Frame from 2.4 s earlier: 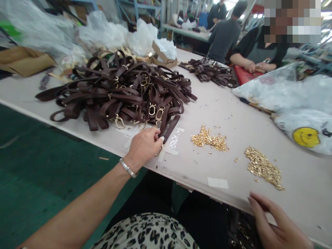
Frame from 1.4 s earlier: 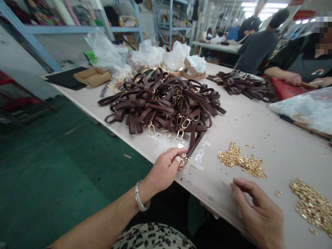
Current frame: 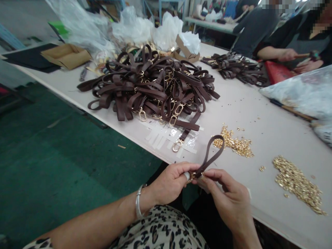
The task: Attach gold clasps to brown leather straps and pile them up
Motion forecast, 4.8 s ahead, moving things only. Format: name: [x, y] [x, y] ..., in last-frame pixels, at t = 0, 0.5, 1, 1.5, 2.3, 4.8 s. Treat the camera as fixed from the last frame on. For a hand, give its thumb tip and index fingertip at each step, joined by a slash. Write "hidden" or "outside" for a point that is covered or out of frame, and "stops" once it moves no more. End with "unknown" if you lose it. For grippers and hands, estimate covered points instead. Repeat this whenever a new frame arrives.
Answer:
brown leather strap with gold clasp: [209, 158] [211, 159] [223, 167] [224, 164] [222, 173] hidden
brown leather strap with gold clasp: [186, 133] [186, 133] [186, 133] [186, 133] [186, 133] [191, 127]
left hand: [194, 175]/[207, 170] [192, 177]/[210, 171] [204, 182]/[213, 178] [224, 201]/[220, 187] [211, 184]/[210, 180] [180, 136]/[181, 134]
right hand: [205, 178]/[203, 175] [207, 178]/[205, 177] [214, 182]/[218, 180] [224, 187]/[218, 180] [288, 195]/[281, 189] unknown

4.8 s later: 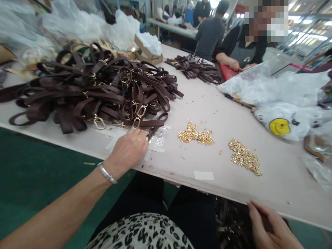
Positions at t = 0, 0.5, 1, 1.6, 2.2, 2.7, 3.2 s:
brown leather strap with gold clasp: [155, 129] [158, 133] [177, 146] [186, 150] [188, 153] [185, 154] [183, 155]
left hand: [145, 140]/[148, 137] [146, 144]/[151, 144] [165, 161]/[172, 154] [170, 170]/[180, 161] [175, 171]/[175, 168] [174, 171]/[172, 167] [175, 172]/[172, 165]

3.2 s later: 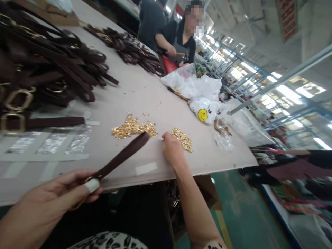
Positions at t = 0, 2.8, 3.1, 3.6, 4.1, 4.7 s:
brown leather strap with gold clasp: hidden [44, 97] [72, 146] [50, 168] [91, 158] [111, 154]
left hand: [109, 181]/[107, 174] [33, 129]/[39, 140] [80, 186]/[86, 176] [77, 193]/[88, 179] [91, 192]/[101, 189] [87, 203]/[114, 177]
right hand: [171, 142]/[166, 140] [186, 180]/[188, 172] [138, 163]/[136, 154] [123, 152]/[126, 142] [98, 187]/[100, 184] [101, 188]/[104, 188]

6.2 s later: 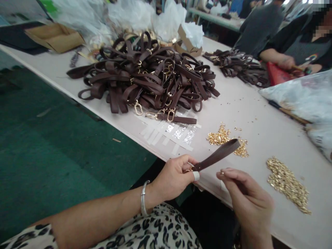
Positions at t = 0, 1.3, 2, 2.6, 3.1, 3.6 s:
brown leather strap with gold clasp: [215, 156] [218, 156] [232, 166] hidden hidden hidden
left hand: [203, 176]/[203, 169] [198, 175]/[209, 171] [212, 184]/[213, 183] unknown
right hand: [225, 179]/[226, 174] [206, 176]/[209, 171] [214, 184]/[234, 173] unknown

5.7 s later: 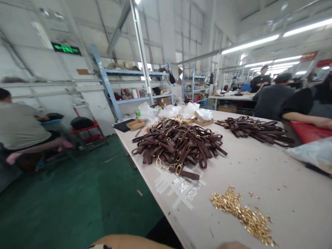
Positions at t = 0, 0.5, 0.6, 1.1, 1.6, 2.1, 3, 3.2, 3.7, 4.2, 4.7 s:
brown leather strap with gold clasp: [187, 174] [190, 177] [194, 184] [194, 201] [180, 181] [195, 195] [202, 207] [207, 213] [213, 219] [208, 212] [215, 219]

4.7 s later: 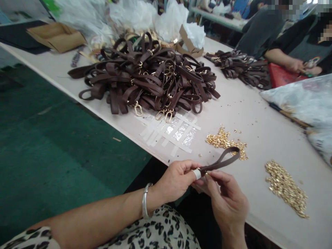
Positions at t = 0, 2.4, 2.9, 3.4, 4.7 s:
brown leather strap with gold clasp: hidden [173, 102] [169, 107] [175, 108] [219, 153]
left hand: [204, 174]/[209, 170] [165, 115]/[167, 109] [161, 128]/[166, 123] [166, 127]/[169, 124] [191, 177]/[205, 172]
right hand: [207, 179]/[211, 174] [234, 200]/[234, 191] [200, 158]/[198, 157] [210, 166]/[207, 163] [201, 179]/[199, 176]

